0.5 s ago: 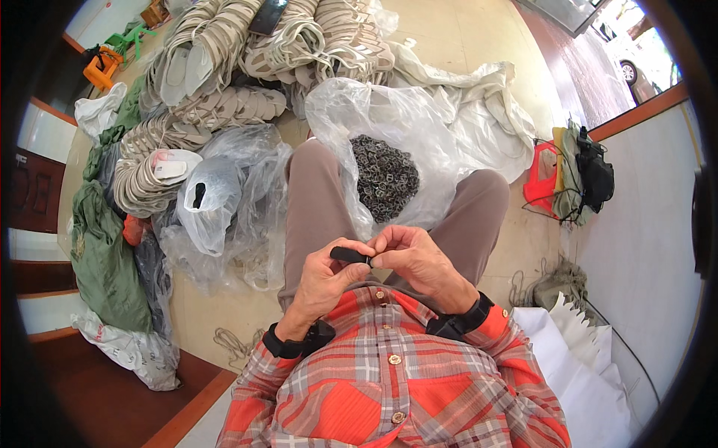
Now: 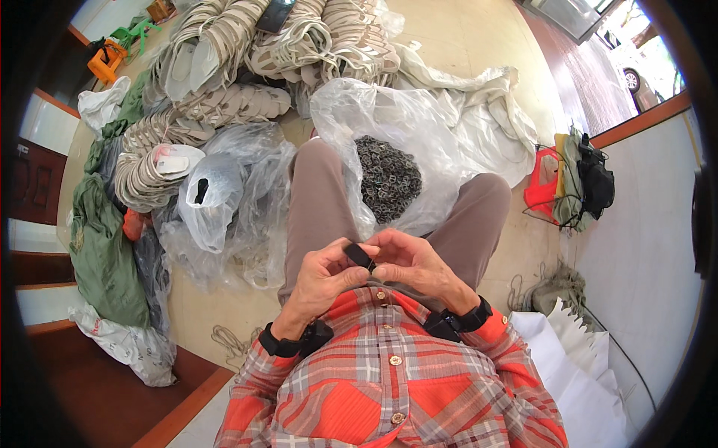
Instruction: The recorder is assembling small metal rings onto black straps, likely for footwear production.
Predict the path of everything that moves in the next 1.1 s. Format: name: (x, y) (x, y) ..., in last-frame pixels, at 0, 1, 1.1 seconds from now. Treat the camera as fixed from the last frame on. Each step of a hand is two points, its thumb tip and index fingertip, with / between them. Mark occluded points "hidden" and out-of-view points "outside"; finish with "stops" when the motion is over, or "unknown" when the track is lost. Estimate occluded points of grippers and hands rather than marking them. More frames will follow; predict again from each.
small metal buckle ring: (371, 265) (374, 248) (372, 247)
left hand: (369, 270)/(373, 253) (369, 257)/(363, 227) (366, 254)/(360, 226)
right hand: (378, 271)/(367, 249) (379, 239)/(377, 235) (378, 237)/(375, 237)

